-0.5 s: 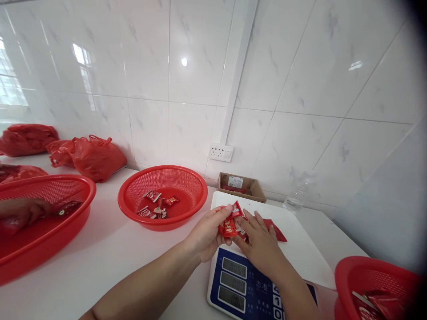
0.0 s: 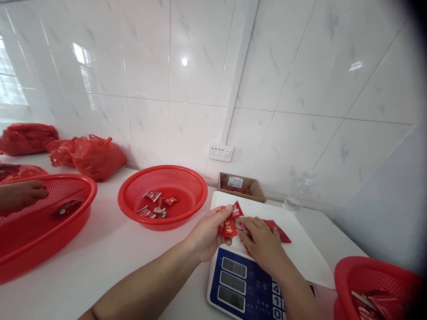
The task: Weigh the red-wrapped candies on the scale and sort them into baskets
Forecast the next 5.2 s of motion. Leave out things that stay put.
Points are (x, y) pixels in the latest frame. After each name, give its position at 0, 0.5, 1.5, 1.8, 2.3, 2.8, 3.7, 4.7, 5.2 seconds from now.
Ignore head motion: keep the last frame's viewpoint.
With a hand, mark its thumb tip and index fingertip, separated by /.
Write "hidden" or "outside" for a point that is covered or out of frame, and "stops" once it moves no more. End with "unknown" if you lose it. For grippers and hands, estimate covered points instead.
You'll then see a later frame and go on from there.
flat dark red square packet: (278, 231) (278, 230) (265, 224) (265, 225) (269, 225) (266, 219) stops
red candies with gold lettering: hidden hidden (259, 251) (259, 251) (259, 251) (259, 251) (259, 251) (248, 246) (251, 240)
right hand: (240, 228)/(235, 220) (241, 231)/(236, 224) (262, 224)/(261, 231) (262, 225)/(263, 231) (276, 229)/(269, 219) (265, 232)/(262, 230) (276, 229)/(270, 235) (256, 228)/(252, 218) (247, 242)/(247, 221)

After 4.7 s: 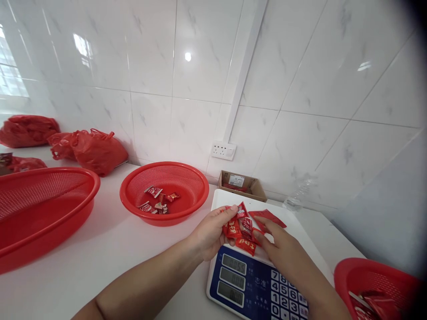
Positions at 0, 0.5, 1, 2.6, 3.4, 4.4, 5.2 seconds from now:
handful of red and gold candies: (232, 228) (232, 228) (233, 228) (233, 228) (234, 229) (242, 229) hidden
left hand: (239, 204)/(241, 217) (239, 204)/(240, 217) (240, 205)/(242, 217) (242, 206)/(241, 219) (241, 206)/(242, 219) (251, 215)/(249, 227) (321, 285)/(330, 234)
right hand: (258, 227)/(253, 217) (248, 240)/(248, 219) unknown

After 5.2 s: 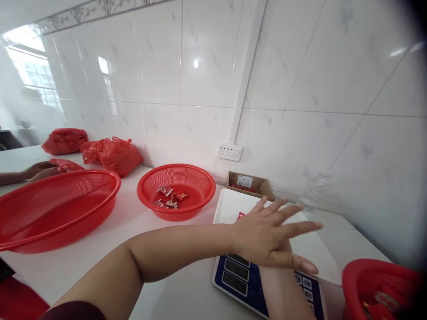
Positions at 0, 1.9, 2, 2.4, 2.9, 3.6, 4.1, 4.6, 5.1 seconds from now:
large red plastic basket: (57, 210) (64, 257) (71, 238) (76, 237) stops
handful of red and gold candies: hidden (305, 231) (307, 230) (329, 235) (334, 237) (347, 238) (341, 236) (344, 237) (345, 237)
red and white wrapped candies: (246, 221) (246, 221) (246, 221) (246, 221) (246, 221) (235, 200) hidden hidden hidden
red candies with gold lettering: hidden (263, 237) (263, 237) (263, 237) (263, 237) (263, 237) (263, 237) (274, 235) (220, 191)
pile of assorted wrapped snacks: (170, 197) (90, 245) (92, 234) (120, 220) stops
left hand: (311, 270)/(322, 224) (123, 188)/(138, 185) (132, 182)/(141, 180) (182, 223)/(181, 214) (219, 231)/(222, 220) (237, 203)/(235, 200) (237, 213)/(232, 200) (283, 247)/(271, 231) (224, 196)/(218, 193)
right hand: (275, 208)/(252, 199) (301, 213)/(304, 211) (303, 214)/(306, 211) (322, 217)/(327, 215) (332, 218)/(338, 217) (347, 219)/(352, 218) (349, 220)/(354, 221) (351, 219)/(355, 219) (353, 218)/(359, 220)

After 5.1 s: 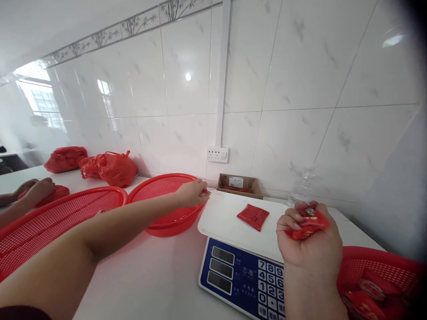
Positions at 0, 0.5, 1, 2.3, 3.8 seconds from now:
flat dark red square packet: (253, 216) (253, 216) (250, 211) (163, 204) (163, 204)
handful of red and gold candies: (308, 224) (303, 223) (299, 224) (222, 214) (224, 212)
red candies with gold lettering: (204, 193) hidden hidden (154, 219) (154, 219)
left hand: (208, 197)/(204, 195) (245, 219)/(242, 202) (242, 216)/(251, 217) (225, 204)/(228, 205) (226, 203)/(224, 213)
right hand: (315, 205)/(315, 205) (309, 204)/(310, 206) (306, 202)/(305, 206) (246, 205)/(251, 204) (226, 211)/(226, 219)

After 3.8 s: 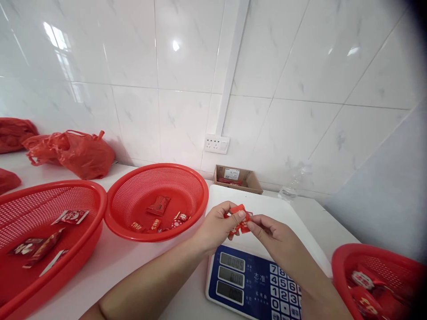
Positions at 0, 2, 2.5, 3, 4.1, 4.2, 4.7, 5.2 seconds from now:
handful of red and gold candies: (241, 219) (233, 219) (233, 220) (235, 214) (258, 231) (258, 232) (257, 226) (255, 224)
left hand: (247, 209)/(240, 218) (242, 208)/(237, 203) (242, 208)/(237, 204) (246, 220)/(235, 197) (259, 226)/(250, 204) (254, 215)/(249, 206) (265, 232)/(252, 226) (262, 225)/(256, 223)

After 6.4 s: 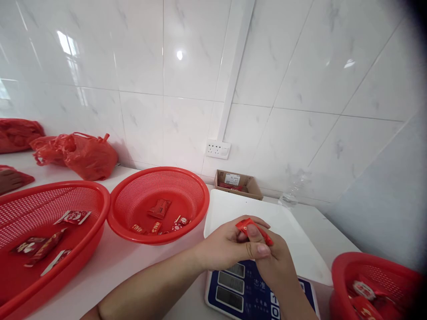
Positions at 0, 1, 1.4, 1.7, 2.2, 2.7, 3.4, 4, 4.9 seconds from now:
handful of red and gold candies: (253, 230) (253, 230) (248, 233) (250, 226) (248, 229) (249, 225) stops
left hand: (274, 253)/(274, 230) (245, 210)/(273, 224) (249, 214)/(269, 224) (248, 217)/(265, 211) (267, 247)/(266, 232) (258, 226)/(271, 232) (250, 213)/(243, 224) (250, 213)/(250, 233) (252, 223)/(243, 231)
right hand: (246, 226)/(239, 247) (247, 225)/(247, 250) (249, 229)/(249, 255) (245, 223)/(245, 251) (239, 227)/(235, 246) (244, 224)/(240, 249) (246, 217)/(243, 243) (251, 214)/(250, 238) (250, 220)/(248, 237)

